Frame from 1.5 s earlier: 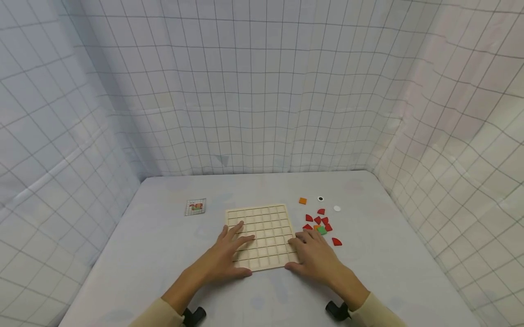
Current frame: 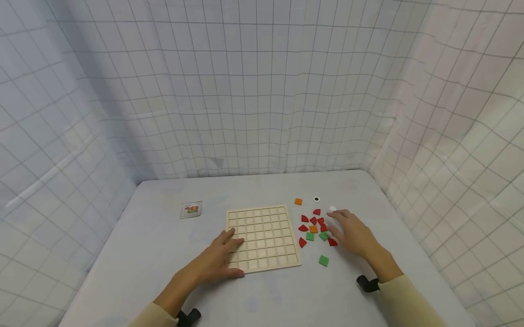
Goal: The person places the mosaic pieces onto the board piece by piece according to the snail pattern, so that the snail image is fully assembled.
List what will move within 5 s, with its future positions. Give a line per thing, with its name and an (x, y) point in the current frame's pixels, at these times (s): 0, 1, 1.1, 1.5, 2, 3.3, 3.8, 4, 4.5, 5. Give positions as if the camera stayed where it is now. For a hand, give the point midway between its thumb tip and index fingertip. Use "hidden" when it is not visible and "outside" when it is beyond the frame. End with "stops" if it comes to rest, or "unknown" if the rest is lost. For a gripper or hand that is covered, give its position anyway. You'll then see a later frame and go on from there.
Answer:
round black and white eye piece: (332, 208) (331, 208) (330, 208) (330, 208) (321, 202) (254, 219) hidden hidden hidden (241, 221)
right hand: (319, 222) (320, 210) (320, 210) (320, 209) (311, 204) (245, 221) (236, 221) stops

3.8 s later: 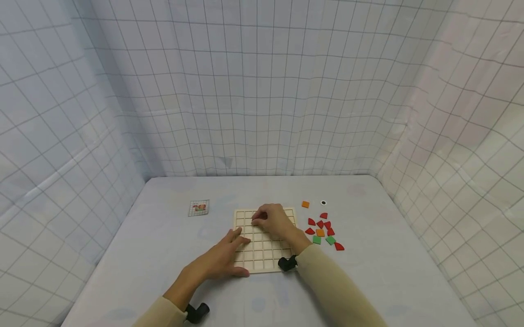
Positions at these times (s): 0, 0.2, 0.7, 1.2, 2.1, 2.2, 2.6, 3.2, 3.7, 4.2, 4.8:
right hand: (244, 221) (243, 221) (241, 222) (240, 221) (267, 211) (274, 209) (299, 204) (314, 204) stops

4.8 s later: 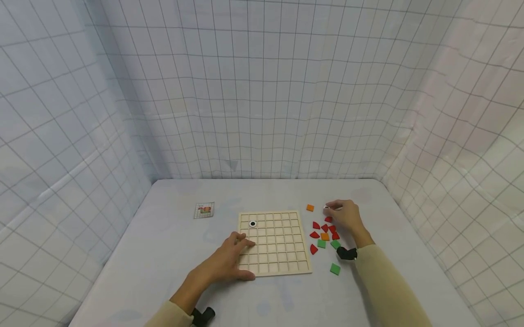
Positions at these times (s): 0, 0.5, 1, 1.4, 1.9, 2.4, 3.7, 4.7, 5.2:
round black and white eye piece: (327, 208) (319, 208) (297, 213) (279, 219) (267, 223) (265, 223) stops
right hand: (317, 208) (308, 208) (286, 213) (269, 220) (257, 225) (256, 224) (253, 225) (288, 225) (301, 234)

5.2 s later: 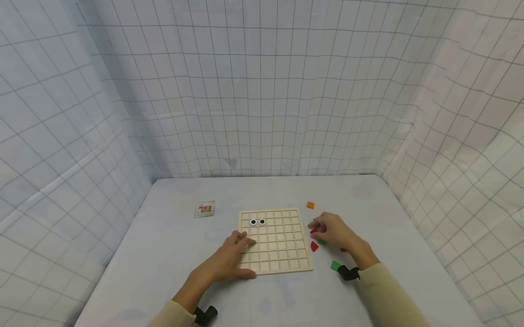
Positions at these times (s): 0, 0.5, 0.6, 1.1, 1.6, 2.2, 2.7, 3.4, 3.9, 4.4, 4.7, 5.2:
red quarter-circle piece: (314, 232) (314, 231) (313, 231) (310, 228) (305, 224) (288, 224) (273, 226) (259, 229) (255, 229) stops
right hand: (301, 232) (302, 233) (302, 233) (299, 230) (295, 225) (279, 222) (265, 223) (251, 226) (247, 226) (246, 230) (246, 232) (256, 228)

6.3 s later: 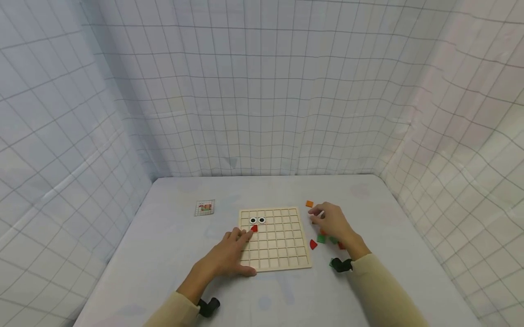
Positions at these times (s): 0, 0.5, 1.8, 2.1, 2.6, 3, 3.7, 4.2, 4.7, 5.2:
red quarter-circle piece: (315, 221) (315, 221) (314, 222) (313, 219) (310, 219) (306, 217) (287, 220) (272, 223) (263, 226) (262, 227)
right hand: (302, 216) (304, 220) (304, 221) (303, 219) (300, 218) (296, 217) (277, 219) (262, 222) (252, 225) (251, 225)

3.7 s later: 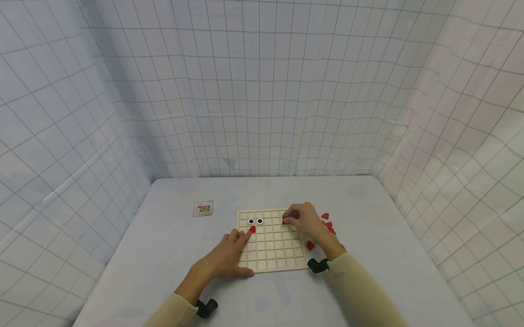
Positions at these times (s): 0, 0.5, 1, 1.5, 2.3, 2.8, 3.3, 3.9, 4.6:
red quarter-circle piece: (285, 221) (270, 224) (261, 226) stops
right hand: (275, 220) (260, 222) (251, 225) (249, 226) (250, 228) (252, 232) (256, 233) (280, 231) (309, 238)

